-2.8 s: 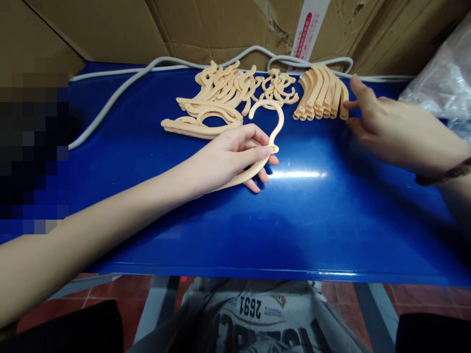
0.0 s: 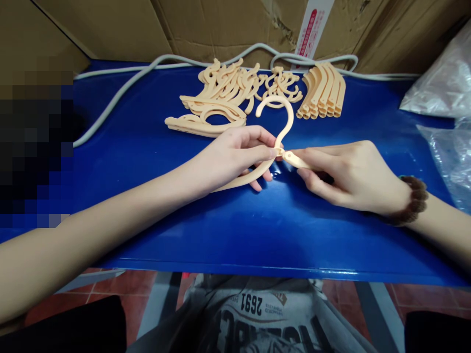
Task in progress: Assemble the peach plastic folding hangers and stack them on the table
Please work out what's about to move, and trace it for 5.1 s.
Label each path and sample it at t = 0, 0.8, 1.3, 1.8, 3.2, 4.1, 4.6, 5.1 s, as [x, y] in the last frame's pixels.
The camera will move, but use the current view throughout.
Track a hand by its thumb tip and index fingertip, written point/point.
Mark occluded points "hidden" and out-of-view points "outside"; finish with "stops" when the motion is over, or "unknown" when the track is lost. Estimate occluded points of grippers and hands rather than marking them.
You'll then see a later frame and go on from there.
peach grooved hanger arm: [324, 172] [321, 171] [320, 172] [320, 173] [320, 175] [320, 170] [314, 153] [309, 138]
left hand: [282, 153]/[280, 153] [286, 148]/[283, 154] [284, 154]/[285, 155] [280, 156]/[281, 157] [284, 162]/[286, 161] [281, 171]/[270, 173] [275, 173]/[264, 167] [275, 169]/[261, 163]
right hand: [301, 172]/[281, 164] [292, 170]/[285, 161] [293, 176]/[284, 164] [295, 178]/[281, 164] [293, 177]/[282, 171] [293, 178]/[288, 174] [291, 177]/[300, 153] [298, 159]/[305, 121]

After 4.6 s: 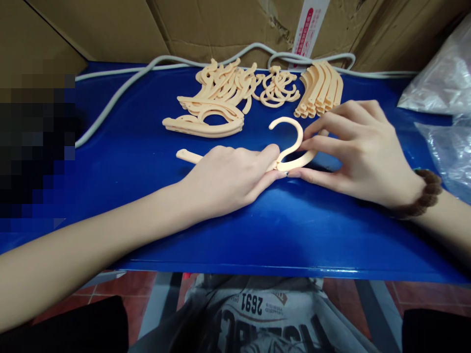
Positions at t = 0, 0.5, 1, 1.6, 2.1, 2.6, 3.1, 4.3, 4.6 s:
peach hanger arm with hook: [257, 170] [255, 169] [255, 169] [256, 170] [267, 177] [305, 176] [306, 165] [313, 166] [313, 166]
peach grooved hanger arm: [311, 151] [306, 137] [300, 134] [296, 133] [299, 130] [300, 125] [301, 132] [305, 137] [305, 137]
left hand: [273, 172]/[263, 167] [273, 168]/[259, 162] [271, 168]/[256, 161] [273, 170]/[259, 163] [276, 180]/[264, 171] [277, 177]/[270, 173] [274, 162]/[269, 160] [253, 87]/[244, 96] [241, 77]/[233, 91]
right hand: [289, 176]/[298, 152] [296, 158]/[302, 120] [294, 162]/[288, 140] [293, 163]/[280, 141] [293, 163]/[291, 151] [312, 143]/[309, 144] [317, 139]/[310, 140] [307, 147]/[302, 147] [305, 151]/[299, 149]

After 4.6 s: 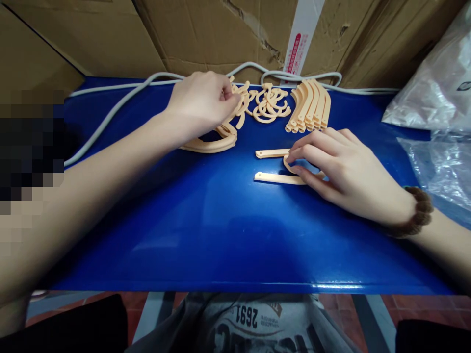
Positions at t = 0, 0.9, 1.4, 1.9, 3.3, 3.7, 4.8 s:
peach hanger arm with hook: [302, 180] [302, 180] [302, 180] [302, 180] [302, 180] [305, 179] [312, 178]
peach grooved hanger arm: [293, 152] [293, 152] [293, 152] [293, 152] [292, 144] [301, 142] [309, 135]
peach curved hanger extension: hidden [225, 73] [274, 132] [259, 162] [226, 156] [225, 159] [231, 170]
left hand: [233, 95]/[226, 107] [222, 72]/[224, 88] [261, 131]/[252, 133] [267, 169]/[267, 156] [246, 159]/[240, 162] [245, 162]/[242, 159] [249, 170]/[250, 169]
right hand: [293, 167]/[289, 164] [292, 169]/[288, 165] [313, 135]/[304, 110] [290, 169]/[280, 164] [279, 185]/[284, 182] [282, 185]/[283, 181] [282, 184]/[281, 173]

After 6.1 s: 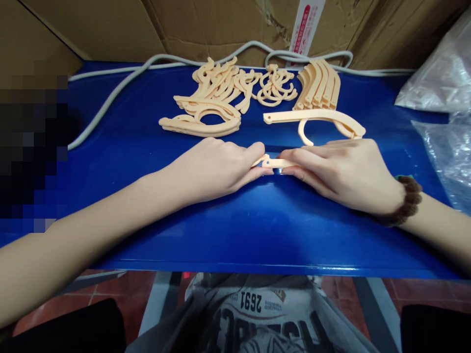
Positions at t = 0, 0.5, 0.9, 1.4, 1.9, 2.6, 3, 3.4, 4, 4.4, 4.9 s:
peach grooved hanger arm: [316, 115] [314, 117] [313, 120] [308, 127] [311, 121] [316, 112] [316, 110] [316, 111] [320, 105] [322, 104] [319, 107]
left hand: [263, 169]/[249, 164] [263, 167]/[249, 161] [266, 166]/[249, 161] [264, 165]/[246, 162] [269, 167]/[247, 163] [262, 165]/[249, 163] [263, 168]/[250, 166] [262, 167]/[252, 165] [266, 159]/[248, 168] [268, 155]/[249, 168] [267, 171]/[250, 169]
right hand: [286, 169]/[287, 162] [287, 168]/[288, 163] [285, 168]/[287, 164] [285, 171]/[280, 167] [286, 172]/[284, 167] [285, 170]/[286, 161] [284, 170]/[284, 161] [286, 170]/[285, 161] [285, 168]/[280, 157] stops

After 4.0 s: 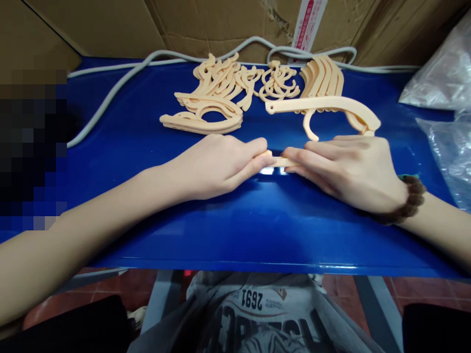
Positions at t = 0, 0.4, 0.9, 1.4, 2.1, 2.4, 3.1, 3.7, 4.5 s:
peach hanger arm with hook: [324, 160] [326, 157] [322, 160] [320, 161] [313, 165] stops
peach grooved hanger arm: [325, 102] [326, 101] [323, 104] [320, 107] [308, 127] [307, 127] [315, 117] [312, 118] [312, 120]
left hand: [269, 157]/[250, 166] [271, 153]/[251, 166] [270, 169]/[252, 167] [265, 167]/[254, 160] [264, 166]/[251, 160] [268, 170]/[250, 161] [263, 165]/[249, 164] stops
right hand: [288, 166]/[283, 155] [291, 165]/[281, 152] [289, 167]/[280, 155] [289, 167]/[278, 156] [287, 170]/[274, 164] [286, 173]/[274, 167] [287, 171]/[281, 162] stops

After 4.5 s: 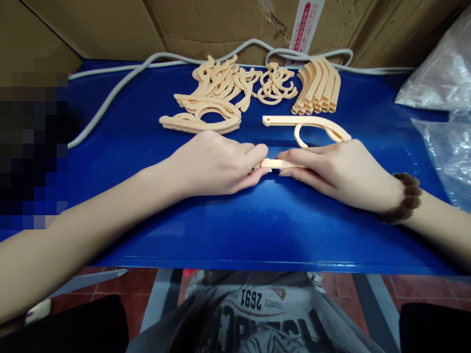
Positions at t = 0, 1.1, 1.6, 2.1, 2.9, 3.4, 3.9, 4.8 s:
peach hanger arm with hook: [311, 164] [311, 166] [308, 157] [304, 146] [298, 185] [290, 182] stops
peach grooved hanger arm: [309, 121] [309, 120] [304, 119] [297, 113] [302, 121] [305, 118] [304, 117] [303, 122]
peach curved hanger extension: [235, 164] [234, 166] [230, 159] [225, 153] [230, 171] [256, 148] [261, 154] [273, 165]
left hand: [263, 166]/[244, 171] [262, 169]/[258, 164] [260, 159]/[256, 154] [254, 149]/[250, 143] [246, 172]/[252, 172] [244, 148]/[259, 160] [238, 150]/[266, 158] [265, 180]/[272, 175]
right hand: [285, 170]/[279, 163] [286, 171]/[276, 164] [288, 164]/[287, 156] [313, 121]/[313, 125] [305, 140]/[302, 143] [306, 140]/[302, 143] [307, 139]/[302, 141] [303, 137]/[301, 139]

